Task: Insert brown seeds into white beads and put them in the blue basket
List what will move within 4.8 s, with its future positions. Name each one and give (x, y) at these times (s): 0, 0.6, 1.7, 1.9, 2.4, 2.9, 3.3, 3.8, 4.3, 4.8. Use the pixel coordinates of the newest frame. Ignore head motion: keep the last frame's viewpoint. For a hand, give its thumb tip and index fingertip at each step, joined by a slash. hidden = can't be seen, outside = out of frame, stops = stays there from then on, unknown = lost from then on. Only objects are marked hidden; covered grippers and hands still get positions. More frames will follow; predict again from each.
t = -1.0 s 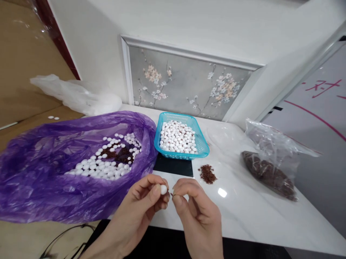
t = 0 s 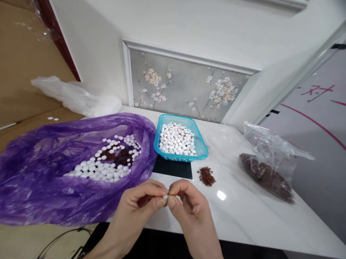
white bead: (165, 198) (163, 189) hidden hidden hidden hidden hidden hidden hidden hidden
white bead: hidden hidden hidden hidden (129, 163) (158, 189) (159, 189) (160, 191) stops
left hand: (166, 197)/(166, 197) (165, 193)/(164, 185) (140, 157)/(149, 153) (114, 166)/(126, 163) (129, 167)/(132, 163) (158, 185)/(161, 187) (159, 186)/(161, 187) (161, 188)/(163, 189) (163, 190)/(164, 192) (164, 187)/(167, 190)
right hand: (169, 194)/(172, 198) (204, 183)/(201, 185) (217, 173)/(216, 174) (213, 176)/(213, 177) (184, 185)/(183, 187) (170, 188)/(166, 196) (165, 191)/(162, 197) (165, 190)/(165, 198) (163, 192)/(168, 189) (165, 187)/(170, 189)

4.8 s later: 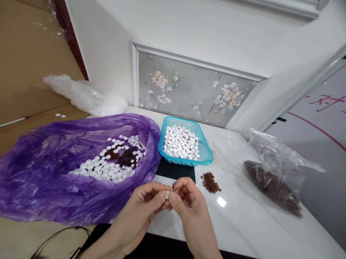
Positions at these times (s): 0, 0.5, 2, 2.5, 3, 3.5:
left hand: (170, 191)/(172, 195) (172, 198)/(172, 191) unknown
right hand: (171, 191)/(175, 193) (188, 198)/(183, 208) (189, 194)/(184, 191) (181, 196)/(177, 196) stops

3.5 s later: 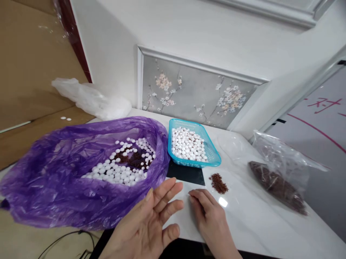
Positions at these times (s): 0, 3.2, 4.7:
white bead: hidden (145, 165) (180, 203)
left hand: (156, 189)/(169, 181) (147, 168)/(149, 163) (180, 201)/(182, 198)
right hand: (194, 197)/(188, 195) (193, 224)/(188, 231) (205, 209)/(205, 214)

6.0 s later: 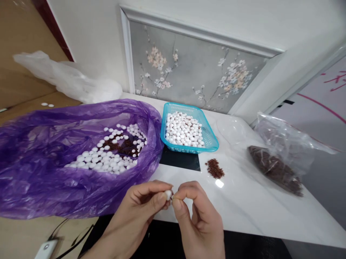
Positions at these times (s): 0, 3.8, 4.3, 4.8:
left hand: (168, 194)/(168, 188) (158, 202)/(165, 204) unknown

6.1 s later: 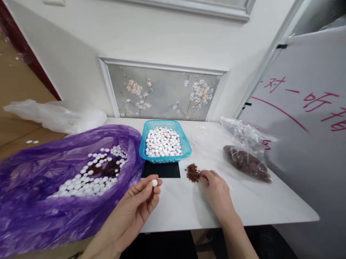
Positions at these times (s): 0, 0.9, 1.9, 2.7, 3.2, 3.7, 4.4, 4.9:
left hand: (154, 187)/(154, 178) (160, 183)/(162, 177) (160, 183)/(163, 178) (158, 183)/(162, 180) (159, 182)/(160, 181) stops
right hand: (206, 177)/(199, 176) (171, 184)/(164, 186) (169, 182)/(166, 183) (173, 181)/(170, 179) (163, 186)/(161, 190) (165, 186)/(162, 191) (165, 185)/(160, 188) (163, 179)/(161, 182)

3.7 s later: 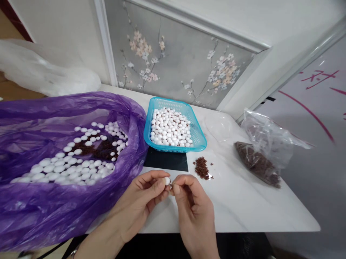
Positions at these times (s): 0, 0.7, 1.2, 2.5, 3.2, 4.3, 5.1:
white bead: (167, 181) (166, 179) (166, 180) (164, 171) hidden hidden hidden
small brown seed: hidden hidden hidden hidden hidden (160, 201) (153, 199)
left hand: (169, 181)/(168, 178) (169, 180)/(169, 179) (169, 179)/(167, 178) (169, 172)/(166, 162) (129, 148)/(136, 134) (148, 189)/(150, 193) (148, 193)/(151, 187)
right hand: (177, 185)/(173, 191) (176, 183)/(170, 187) (173, 175)/(170, 178) (217, 179)/(211, 173) (217, 172)/(215, 170) (163, 201)/(160, 206) (158, 198)/(155, 207)

